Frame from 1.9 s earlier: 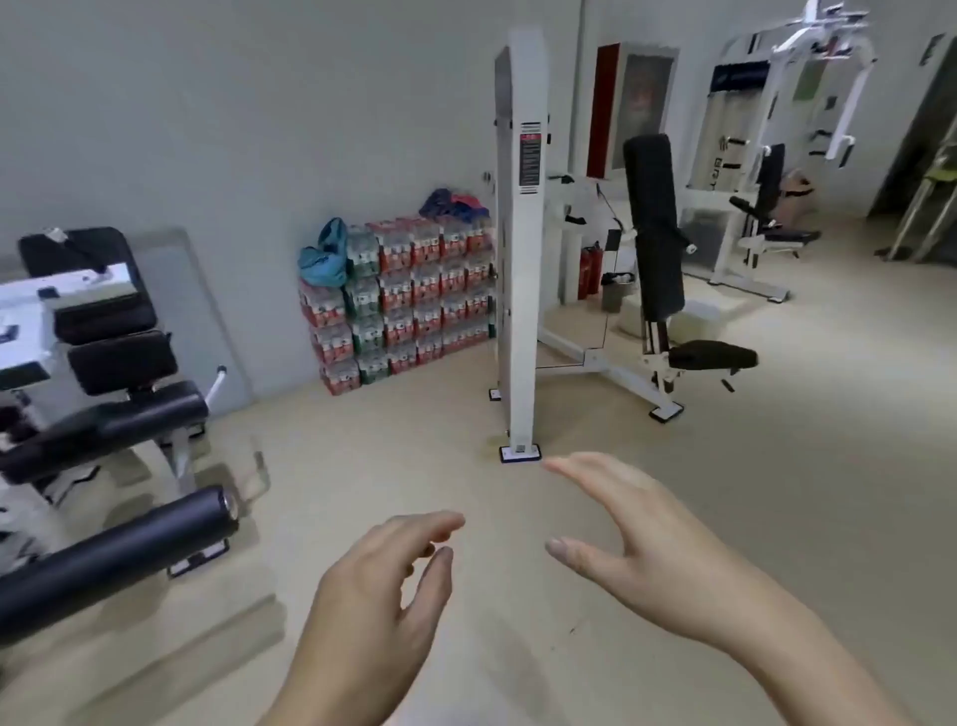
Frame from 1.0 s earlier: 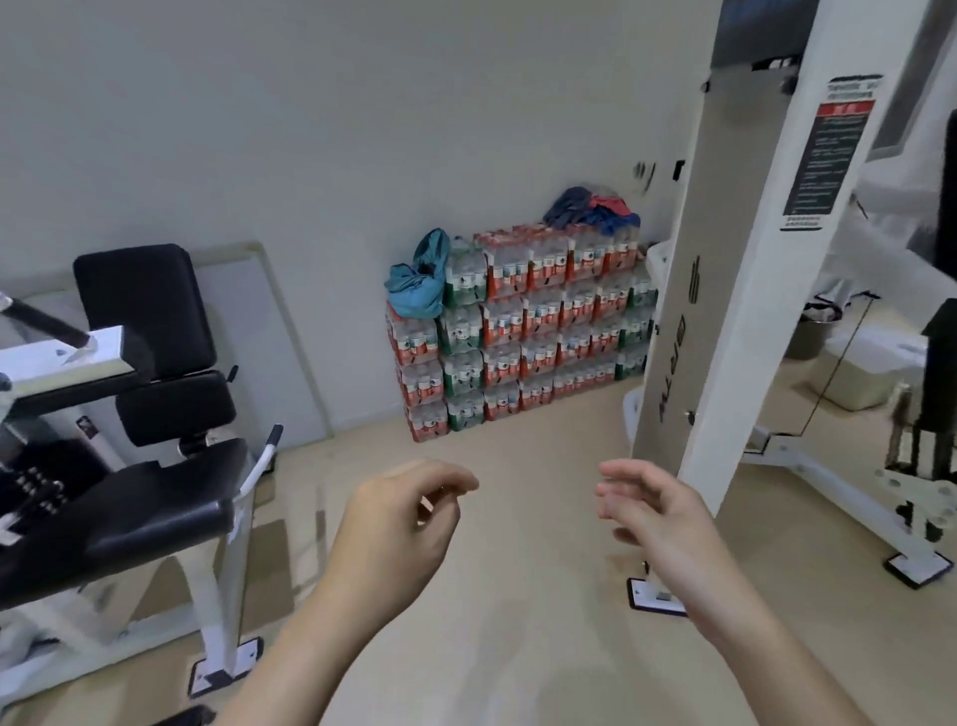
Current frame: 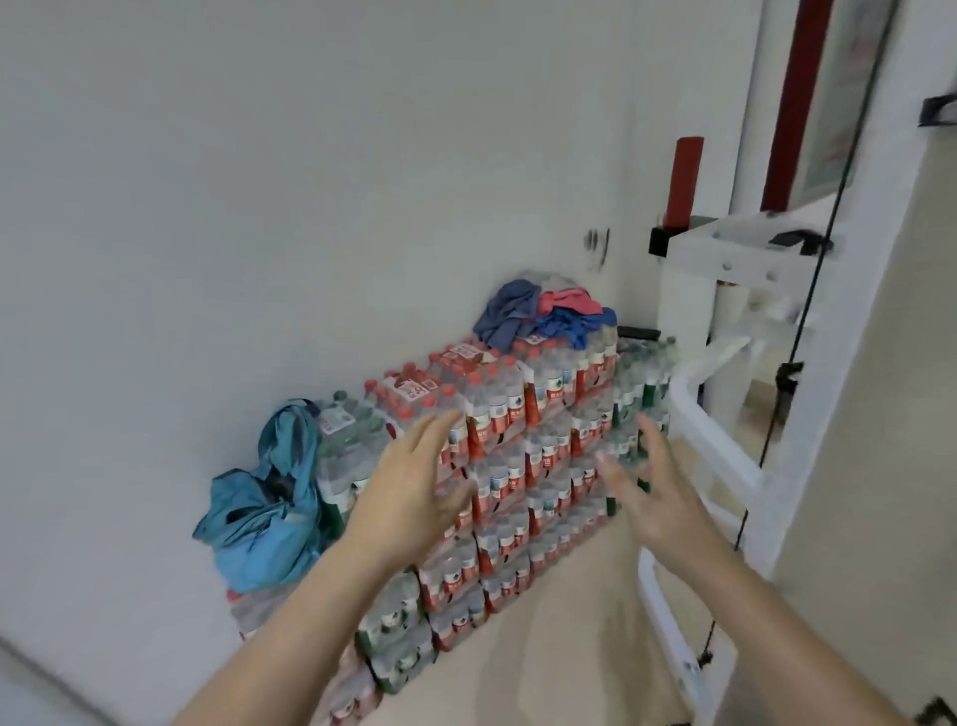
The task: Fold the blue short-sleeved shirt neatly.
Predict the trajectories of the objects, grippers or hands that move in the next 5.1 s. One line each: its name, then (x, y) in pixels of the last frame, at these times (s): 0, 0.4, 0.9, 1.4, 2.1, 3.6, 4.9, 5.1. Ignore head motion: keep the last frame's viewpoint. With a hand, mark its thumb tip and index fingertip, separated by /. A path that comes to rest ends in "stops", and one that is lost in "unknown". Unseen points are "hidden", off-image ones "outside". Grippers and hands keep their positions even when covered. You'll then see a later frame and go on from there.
blue short-sleeved shirt with pink seams: (573, 323) (573, 323) (573, 323) (573, 323) (563, 315) (550, 262) (466, 256) (461, 249)
left hand: (478, 478)/(462, 399) (482, 337)/(489, 332) (526, 307)/(527, 296) (542, 291)/(542, 286) (539, 280)/(535, 287) (527, 235)/(521, 246) (467, 281)/(462, 284) (430, 269)/(439, 271)
right hand: (592, 451)/(634, 403) (576, 314)/(560, 339) (554, 262)/(563, 274) (553, 278)/(557, 267) (581, 294)/(573, 287) (567, 230)/(569, 233) (446, 205)/(445, 211) (467, 186)/(461, 184)

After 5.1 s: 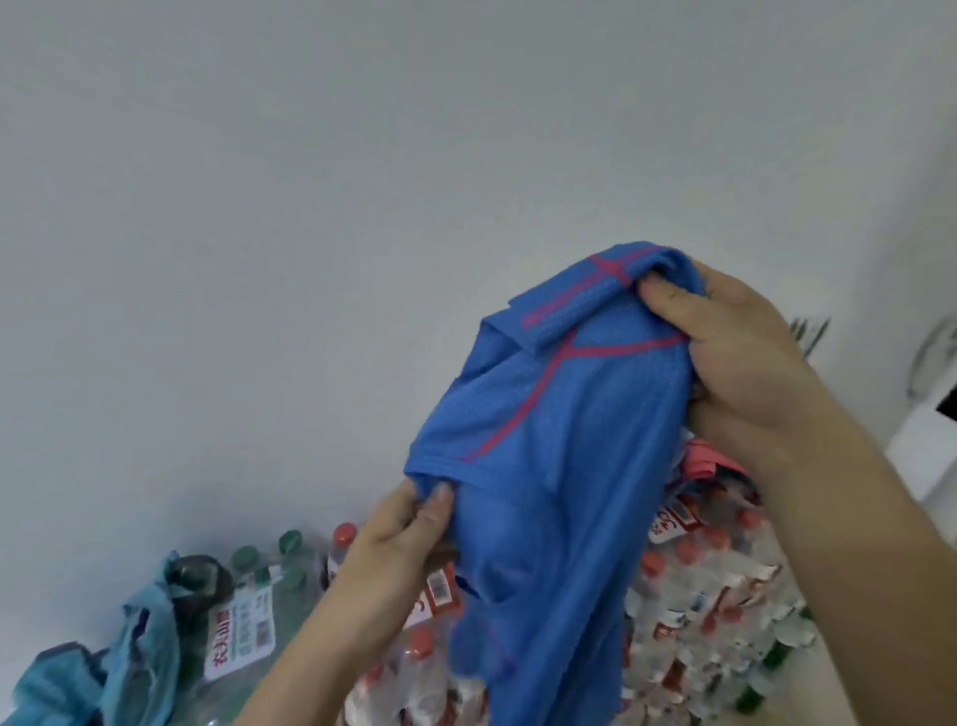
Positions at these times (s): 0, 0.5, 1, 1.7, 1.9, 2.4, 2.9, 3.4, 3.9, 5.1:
blue short-sleeved shirt with pink seams: (561, 464) (579, 700) outside (437, 610) (427, 604) (420, 576) (440, 583) (432, 568) (419, 585) (416, 581)
left hand: (458, 488)/(485, 479) outside outside (330, 541)/(357, 531) (351, 532)/(359, 523) (308, 518)/(330, 514) (334, 515)/(344, 511) (280, 550)/(281, 525) (201, 562)/(228, 546) (399, 555)/(396, 523)
right hand: (630, 274)/(613, 270) (676, 454)/(662, 450) (666, 556)/(641, 512) (565, 514)/(579, 478) (488, 517)/(493, 480) (497, 464)/(502, 468) (508, 468)/(511, 447) (348, 549)/(357, 511) (322, 546)/(330, 511) (495, 514)/(501, 492)

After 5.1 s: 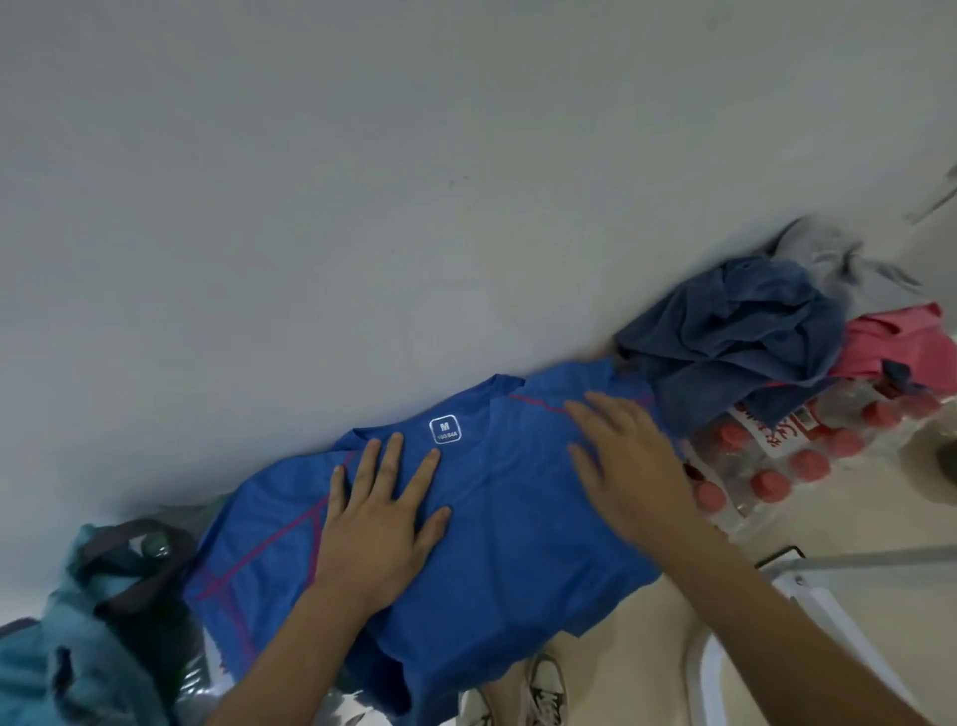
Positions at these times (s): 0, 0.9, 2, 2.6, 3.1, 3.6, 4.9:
blue short-sleeved shirt with pink seams: (471, 531) (493, 527) (494, 530) (505, 520) (514, 518) (516, 513) (510, 524)
left hand: (446, 504)/(429, 450) (238, 515)/(220, 512) (261, 491)/(280, 492) (335, 470)/(310, 467) (314, 453)/(320, 458) (346, 481)/(351, 455) (659, 512)/(661, 483)
right hand: (575, 444)/(577, 408) (387, 580)/(390, 530) (248, 538)/(307, 458) (370, 497)/(357, 480) (402, 498)/(388, 497) (400, 523)/(389, 496) (670, 427)/(653, 405)

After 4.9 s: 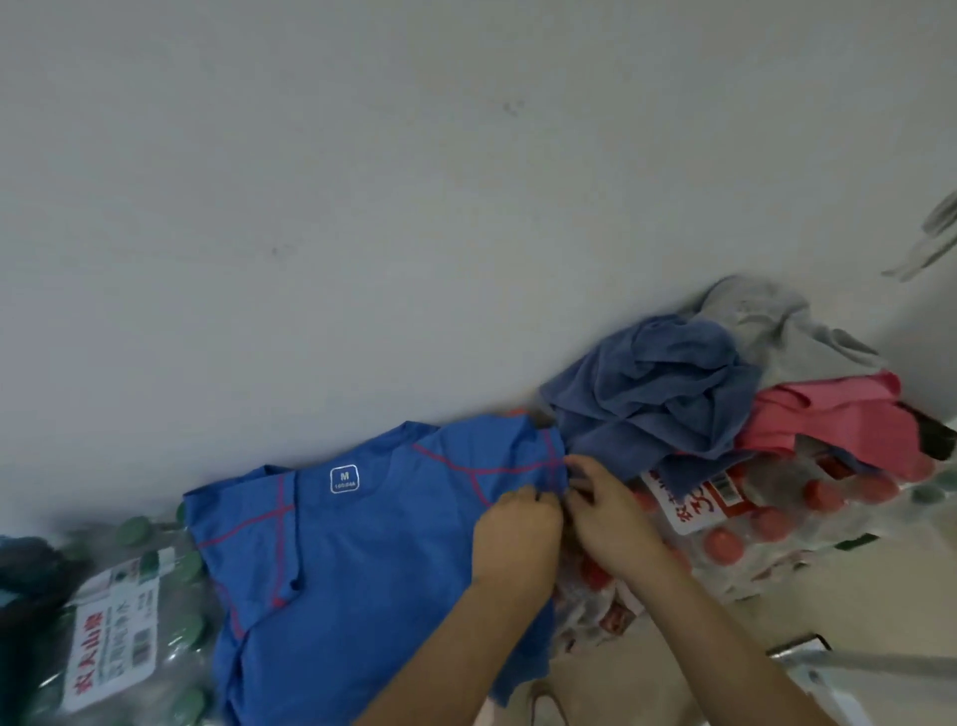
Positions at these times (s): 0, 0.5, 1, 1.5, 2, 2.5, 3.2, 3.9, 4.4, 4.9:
blue short-sleeved shirt with pink seams: (381, 576) (396, 572) (355, 587) (360, 584) (354, 587) (356, 584) (369, 583) (374, 589) (357, 604) (366, 579)
left hand: (546, 579)/(544, 548) (550, 522)/(538, 518) (433, 551)/(433, 510) (418, 544)/(394, 490) (403, 534)/(371, 474) (454, 558)/(436, 539) (521, 634)/(507, 587) (427, 541)/(404, 510) outside outside/(477, 696)
right hand: (563, 488)/(554, 464) (542, 430)/(529, 402) (380, 484)/(347, 448) (436, 437)/(433, 424) (429, 468)/(421, 441) (430, 429)/(429, 431) (453, 405)/(461, 417) (456, 462)/(453, 424) (560, 720)/(556, 695) (510, 679)/(521, 670)

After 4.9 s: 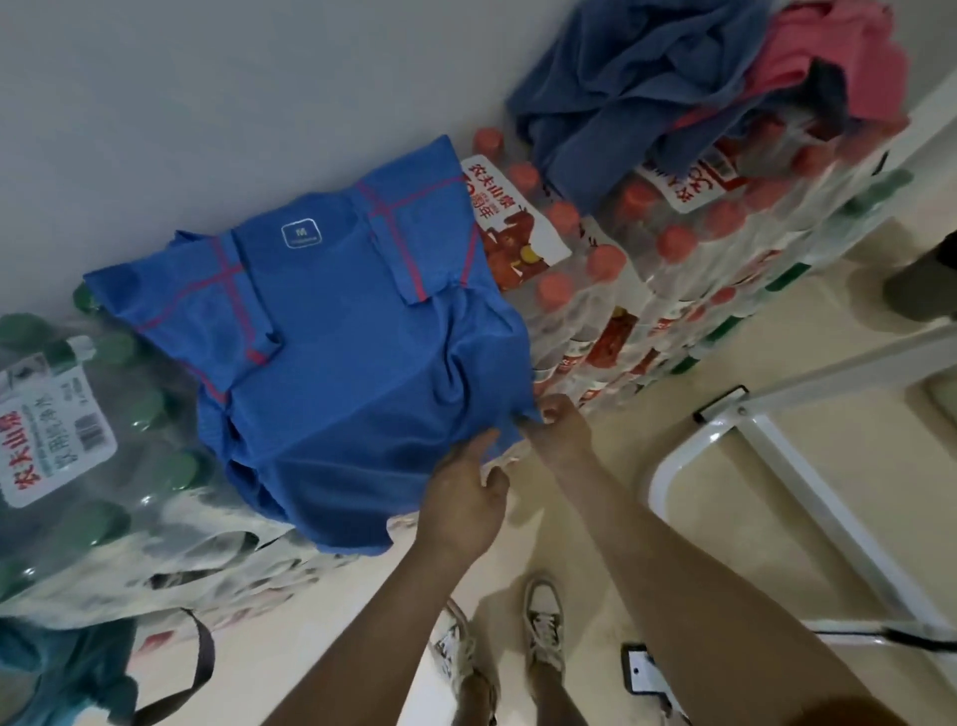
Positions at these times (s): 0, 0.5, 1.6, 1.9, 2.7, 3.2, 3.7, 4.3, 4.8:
blue short-sleeved shirt with pink seams: (351, 359) (379, 370) (379, 386) (378, 394) (407, 407) (387, 399) (328, 301) (313, 299) (300, 298)
left hand: (495, 466)/(494, 430) (568, 528)/(531, 467) (531, 447)/(544, 427) (533, 442)/(553, 389) (447, 515)/(441, 487) outside outside (55, 246)/(25, 268) (200, 288)/(191, 242)
right hand: (519, 419)/(528, 412) (547, 416)/(531, 435) (604, 395)/(575, 413) (556, 511)/(508, 351) (647, 213)/(586, 242) (620, 185)/(612, 162) (480, 80)/(484, 89) (441, 120)/(469, 86) (364, 188)/(382, 149)

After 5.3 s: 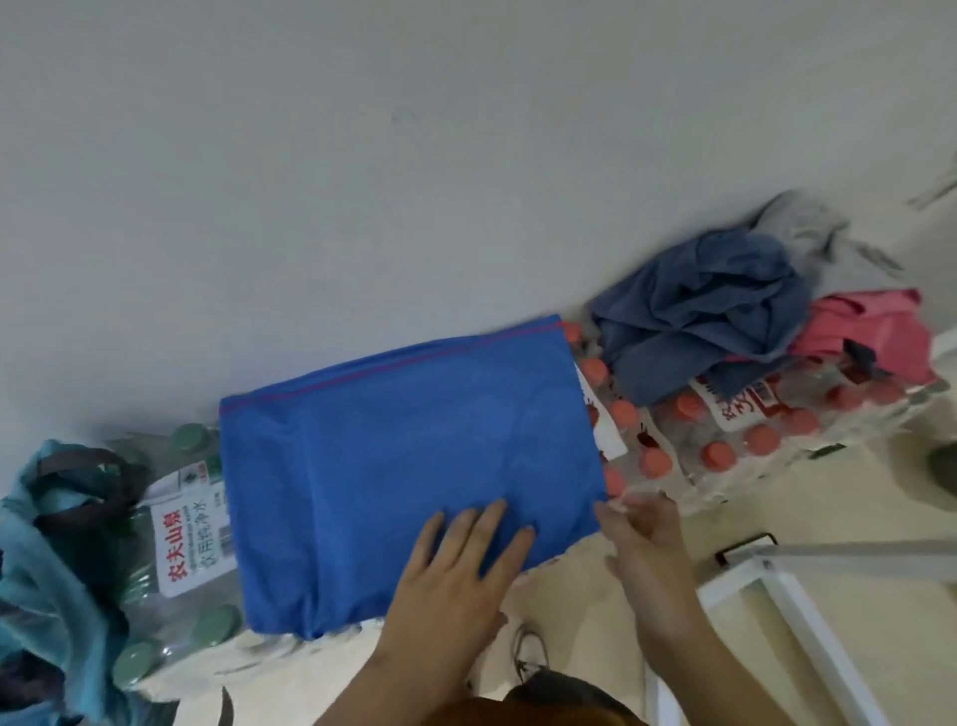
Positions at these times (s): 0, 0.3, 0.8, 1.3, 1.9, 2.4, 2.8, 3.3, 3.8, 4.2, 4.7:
blue short-sleeved shirt with pink seams: (411, 472) (432, 471) (444, 486) (428, 485) (420, 483) (421, 478) (435, 569) (455, 492) (450, 473) (449, 482) (454, 476)
left hand: (495, 637)/(514, 539) (489, 573)/(493, 503) (478, 583)/(469, 513) (484, 595)/(484, 529) (375, 624)/(392, 574) (297, 569)/(316, 573) (260, 633)/(286, 577) (321, 442)/(307, 436) (248, 397)/(249, 394) (266, 386)/(243, 383) (283, 482)/(283, 436)
right hand: (597, 502)/(617, 496) (576, 520)/(571, 527) (618, 520)/(618, 524) (511, 604)/(494, 514) (553, 571)/(515, 518) (575, 496)/(557, 492) (621, 477)/(630, 505) (554, 344)/(553, 352) (536, 318)/(538, 313) (475, 381)/(484, 332) (344, 491)/(377, 413)

